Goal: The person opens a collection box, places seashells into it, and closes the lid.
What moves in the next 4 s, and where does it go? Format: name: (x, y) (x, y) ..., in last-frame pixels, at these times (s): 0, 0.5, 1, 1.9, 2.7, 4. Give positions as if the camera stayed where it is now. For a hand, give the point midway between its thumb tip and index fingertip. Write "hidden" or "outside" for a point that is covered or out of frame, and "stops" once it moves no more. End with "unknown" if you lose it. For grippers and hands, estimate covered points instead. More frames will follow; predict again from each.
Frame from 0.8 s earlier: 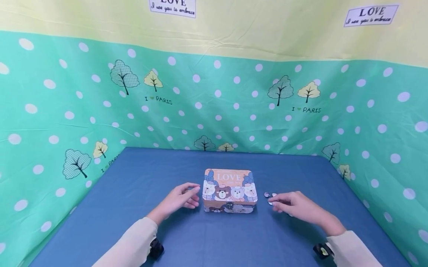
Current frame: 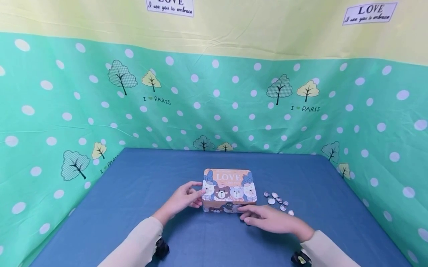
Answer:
left hand: (202, 189) (201, 189) (201, 189) (201, 186) (201, 181) (201, 169)
right hand: (240, 217) (232, 218) (229, 216) (226, 214) (226, 203) (256, 175)

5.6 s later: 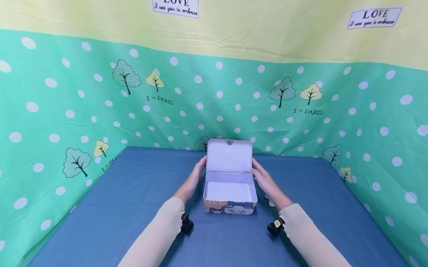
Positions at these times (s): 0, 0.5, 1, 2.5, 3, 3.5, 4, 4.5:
small dark purple seashell: (267, 197) (267, 197) (267, 197) (267, 197) (267, 197) (268, 198) (267, 196) (261, 183)
left hand: (202, 158) (202, 161) (203, 161) (207, 186) stops
right hand: (251, 163) (248, 167) (250, 169) (261, 180) (266, 193) (263, 199) (263, 196) (258, 185)

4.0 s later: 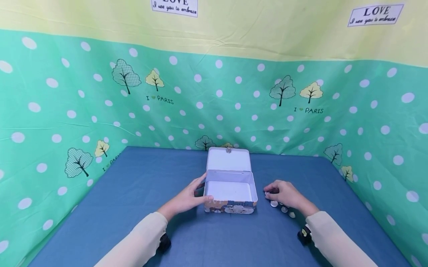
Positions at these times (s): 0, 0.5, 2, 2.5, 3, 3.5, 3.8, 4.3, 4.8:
small dark purple seashell: (267, 194) (261, 182) (225, 191) stops
right hand: (264, 195) (258, 184) (226, 185) (233, 185) (249, 188) (261, 196) (267, 203) (270, 206) (269, 199)

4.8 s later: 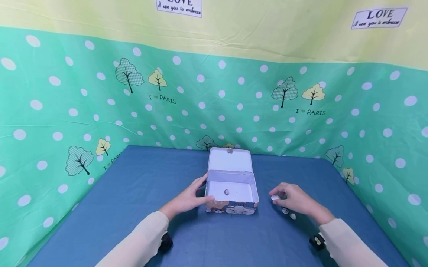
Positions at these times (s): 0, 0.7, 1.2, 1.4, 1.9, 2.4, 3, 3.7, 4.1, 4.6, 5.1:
round white seashell: (275, 197) (263, 185) (247, 183) (242, 183) (235, 186) (236, 191) stops
right hand: (270, 200) (259, 187) (242, 185) (236, 185) (231, 187) (232, 186) (244, 185) (263, 189) (270, 194) (273, 201) (274, 200)

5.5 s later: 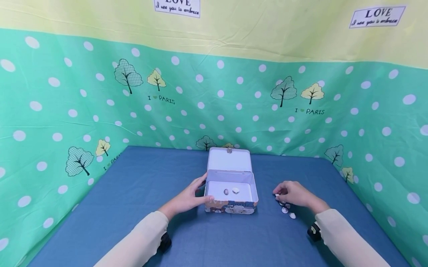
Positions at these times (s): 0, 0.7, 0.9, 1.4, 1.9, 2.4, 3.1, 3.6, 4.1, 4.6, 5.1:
small pale seashell: (278, 195) (277, 189) (275, 185) (259, 178) (238, 180) (222, 187) (222, 194) (222, 199) stops
right hand: (274, 198) (274, 193) (271, 187) (255, 181) (233, 182) (217, 189) (218, 189) (228, 186) (245, 185) (261, 188) (272, 191)

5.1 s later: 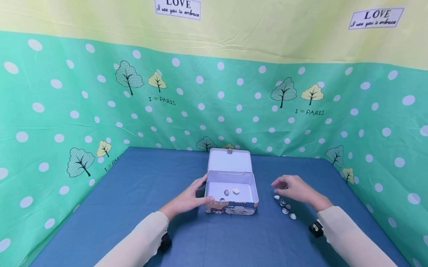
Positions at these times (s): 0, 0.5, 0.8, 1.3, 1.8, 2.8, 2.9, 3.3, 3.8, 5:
small white seashell: (277, 197) (277, 197) (276, 196) (277, 192) (273, 186) (248, 179) (245, 180) (232, 182) (221, 189) hidden
right hand: (273, 191) (273, 199) (273, 200) (274, 195) (270, 188) (244, 183) (241, 183) (227, 184) (216, 191) (232, 188)

